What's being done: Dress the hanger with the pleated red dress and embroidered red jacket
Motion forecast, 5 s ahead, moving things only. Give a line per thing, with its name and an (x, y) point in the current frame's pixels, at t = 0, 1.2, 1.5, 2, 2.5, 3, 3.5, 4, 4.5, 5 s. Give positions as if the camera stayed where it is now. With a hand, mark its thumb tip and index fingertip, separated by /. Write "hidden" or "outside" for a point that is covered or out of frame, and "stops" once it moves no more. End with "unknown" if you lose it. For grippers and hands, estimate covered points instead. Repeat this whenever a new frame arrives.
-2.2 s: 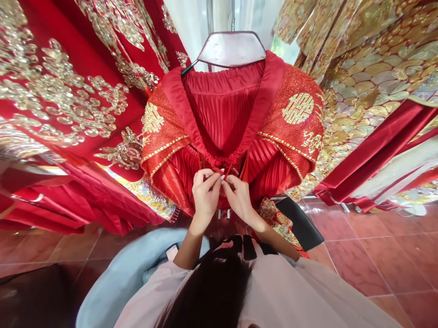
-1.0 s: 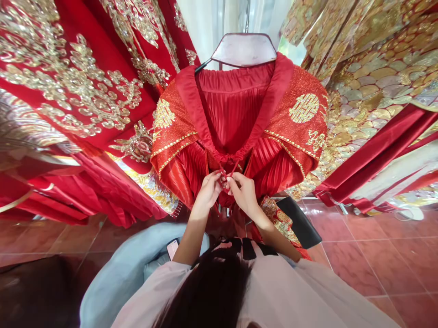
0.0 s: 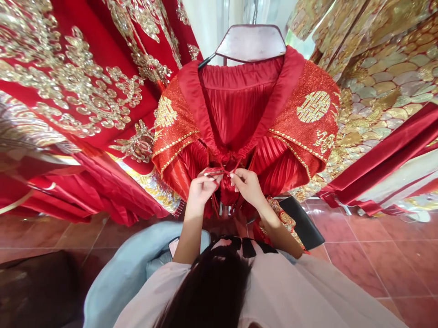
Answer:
pleated red dress: (241, 137) (242, 146) (241, 147) (238, 149) (239, 149) (237, 150) (239, 143) stops
left hand: (211, 179)/(207, 175) (195, 151)/(193, 155) (181, 132)/(177, 136) (239, 138)/(232, 134) (235, 137)/(234, 131) (231, 134)/(219, 135) (188, 87)/(179, 91) (233, 86)/(227, 88) (235, 101)/(234, 104) (220, 111)/(217, 112)
right hand: (229, 174)/(231, 184) (267, 153)/(265, 146) (286, 137)/(285, 139) (248, 130)/(248, 127) (250, 131)/(247, 132) (247, 124)/(250, 128) (282, 104)/(281, 105) (250, 82)/(242, 90) (244, 100)/(234, 95) (254, 106)/(254, 112)

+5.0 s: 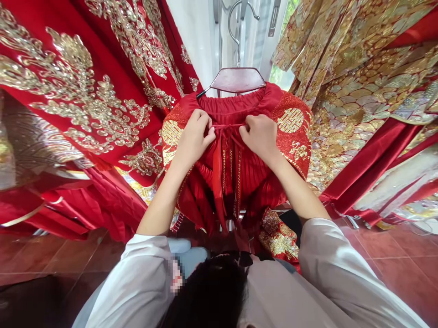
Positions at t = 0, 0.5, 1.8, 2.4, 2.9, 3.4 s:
left hand: (215, 129)/(212, 130) (219, 119)/(211, 126) (215, 127)/(212, 128) (212, 122)/(206, 130) (193, 87)/(178, 105) (201, 93)/(188, 104)
right hand: (244, 124)/(245, 129) (241, 119)/(244, 126) (244, 133)/(248, 121) (260, 127)/(265, 125) (307, 98)/(295, 109) (307, 97)/(296, 110)

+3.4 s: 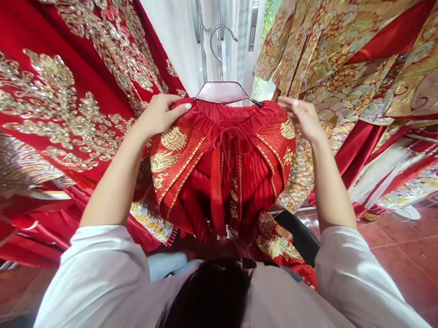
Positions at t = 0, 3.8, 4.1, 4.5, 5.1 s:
embroidered red jacket: (281, 246) (282, 241) (264, 237) (244, 240) (201, 216)
left hand: (189, 105)/(177, 116) (251, 237)/(255, 229) (244, 239)/(241, 217) (213, 238)/(213, 238) (160, 222)/(160, 207)
right hand: (287, 105)/(279, 117) (277, 238)/(276, 232) (240, 250)/(237, 242) (229, 209)/(214, 199) unknown

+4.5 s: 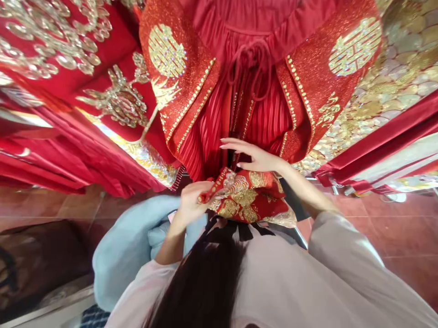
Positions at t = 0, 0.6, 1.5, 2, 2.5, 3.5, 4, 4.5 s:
embroidered red jacket: (245, 198) (200, 168) (179, 134) (220, 113) (221, 129) (205, 116) (213, 122) (216, 114)
left hand: (218, 192)/(217, 192) (157, 167)/(155, 147) (104, 45)/(111, 53) outside outside outside outside (241, 3)/outside

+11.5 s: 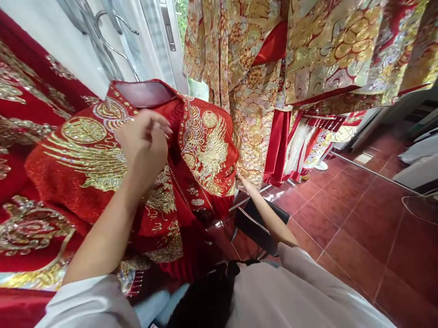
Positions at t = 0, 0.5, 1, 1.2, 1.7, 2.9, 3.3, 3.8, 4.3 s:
embroidered red jacket: (151, 169) (157, 167) (172, 170) (168, 171) (162, 161) (170, 164) (171, 152) (170, 153) (170, 158)
left hand: (168, 128)/(179, 129) (203, 108)/(191, 108) (182, 75)/(182, 80) (116, 90)/(110, 93) (81, 84)/(56, 106) (113, 162)/(62, 150) (165, 216)/(151, 208) (166, 250)/(168, 254) (194, 226)/(196, 223)
right hand: (237, 173)/(235, 175) (246, 179)/(244, 180) (237, 190)/(236, 190) (227, 142)/(224, 132) (165, 82)/(186, 95) (237, 143)/(236, 134) (208, 191)/(205, 181) (203, 199)/(207, 195) (183, 200)/(189, 203)

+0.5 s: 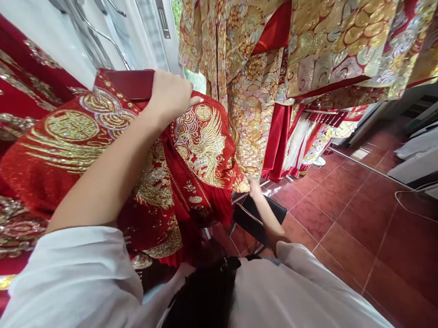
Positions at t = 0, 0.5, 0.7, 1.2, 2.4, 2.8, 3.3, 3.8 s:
embroidered red jacket: (154, 164) (169, 166) (164, 168) (158, 158) (167, 160) (168, 148) (167, 149) (167, 154)
left hand: (201, 102)/(188, 102) (178, 65)/(177, 71) (105, 80)/(98, 84) (65, 73)/(36, 97) (106, 159)/(49, 147) (163, 213)/(149, 205) (165, 247)/(167, 251) (193, 223)/(195, 220)
right hand: (245, 176)/(244, 176) (236, 187)/(235, 187) (227, 138)/(224, 128) (159, 72)/(182, 87) (236, 139)/(235, 129) (207, 187)/(204, 178) (202, 196)/(206, 192) (181, 197)/(187, 200)

